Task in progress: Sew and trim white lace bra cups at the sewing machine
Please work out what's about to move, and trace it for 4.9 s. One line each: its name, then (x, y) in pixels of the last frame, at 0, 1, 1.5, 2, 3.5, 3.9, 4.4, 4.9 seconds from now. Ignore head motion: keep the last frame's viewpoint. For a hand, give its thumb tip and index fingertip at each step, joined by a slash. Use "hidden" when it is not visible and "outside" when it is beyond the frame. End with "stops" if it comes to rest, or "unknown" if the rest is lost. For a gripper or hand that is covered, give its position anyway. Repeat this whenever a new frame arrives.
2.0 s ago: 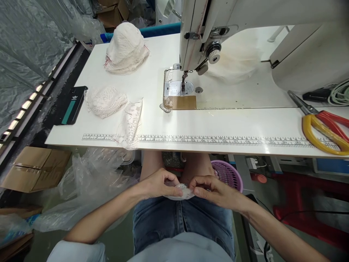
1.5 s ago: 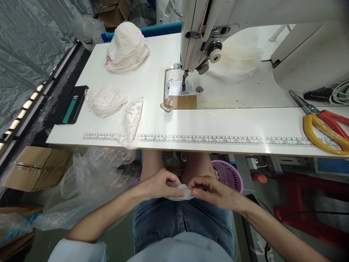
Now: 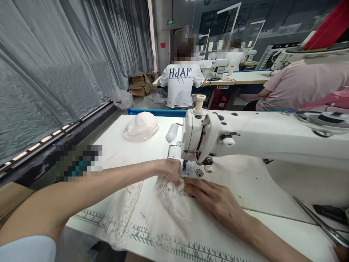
white lace bra cup: (170, 207) (173, 199) (173, 185) (173, 189) (188, 214) outside outside outside
right hand: (199, 191)/(186, 187) (197, 190)/(184, 188) (199, 183)/(185, 178) (199, 183)/(186, 178) (203, 199)/(205, 205) outside outside outside

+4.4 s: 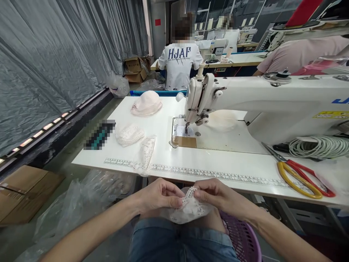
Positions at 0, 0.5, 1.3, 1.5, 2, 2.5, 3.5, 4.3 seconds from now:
left hand: (186, 204)/(187, 202) (175, 206)/(180, 208) (182, 212)/(183, 216) (181, 212)/(183, 216) (180, 212)/(180, 220) (183, 214)/(185, 222) (191, 218)/(188, 227) (186, 209)/(185, 220)
right hand: (195, 193)/(199, 204) (190, 226)/(185, 226) (190, 205)/(193, 215) (193, 208)/(193, 213) (194, 216)/(196, 225) (228, 222)/(223, 222) (196, 217)/(194, 220) (250, 225)/(247, 231)

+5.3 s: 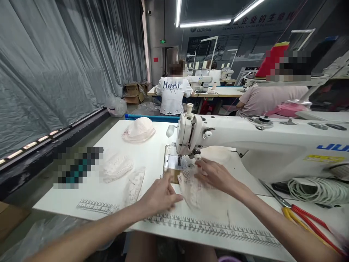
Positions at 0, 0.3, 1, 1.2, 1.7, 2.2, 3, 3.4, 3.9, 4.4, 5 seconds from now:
white lace bra cup: (199, 191) (192, 188) (187, 169) (186, 168) (190, 165) (189, 164) (189, 166) (189, 164) (190, 161) stops
left hand: (183, 193)/(178, 179) (180, 179)/(184, 182) (175, 164)/(180, 163) (174, 164)/(179, 166) (177, 168)/(181, 170) (176, 166)/(181, 169) (177, 171)/(180, 174) (179, 172)/(184, 171) (178, 165)/(183, 164) stops
right hand: (196, 171)/(197, 169) (189, 185)/(187, 185) (190, 164)/(186, 162) (187, 169)/(184, 165) (189, 175)/(184, 179) (190, 173)/(185, 173) (186, 177)/(185, 182) (183, 185)/(183, 178) (183, 179)/(184, 167) (182, 185)/(182, 167) (183, 184)/(182, 166)

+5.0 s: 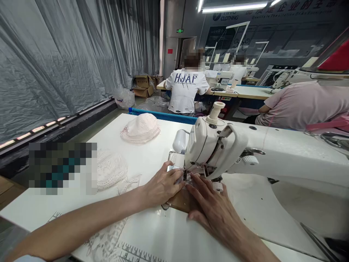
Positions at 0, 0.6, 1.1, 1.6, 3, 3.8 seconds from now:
white lace bra cup: (201, 179) (198, 183) (203, 183) (186, 231) outside outside
left hand: (180, 184)/(186, 181) (179, 187)/(184, 187) (173, 180)/(181, 181) (184, 205)/(173, 194) outside outside
right hand: (186, 212)/(187, 185) (187, 214)/(186, 201) (189, 194)/(189, 190) outside outside outside

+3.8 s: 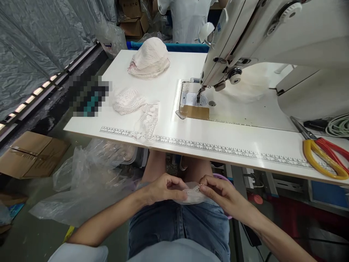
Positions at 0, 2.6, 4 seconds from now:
white lace bra cup: (192, 194) (178, 172) (190, 169)
left hand: (187, 195)/(190, 195) (186, 173)/(190, 146) (197, 173)/(195, 172)

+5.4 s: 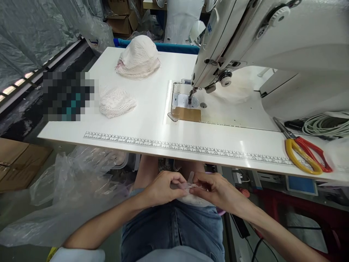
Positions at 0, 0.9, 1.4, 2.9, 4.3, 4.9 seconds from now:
white lace bra cup: (195, 199) (185, 202) (179, 209) (177, 207) (174, 204) (172, 210)
sheer white lace panel: (189, 187) (188, 195) (183, 199) (180, 198) (176, 197) (174, 200)
left hand: (187, 194)/(189, 190) (182, 204)/(180, 204) (178, 206)/(180, 203) (177, 210)/(177, 206) (175, 208)/(173, 206) (176, 210)/(174, 209)
right hand: (192, 188)/(199, 191) (189, 208)/(189, 203) (187, 209)/(188, 207) (183, 208)/(186, 206) (178, 203)/(180, 204) (176, 202)/(179, 209)

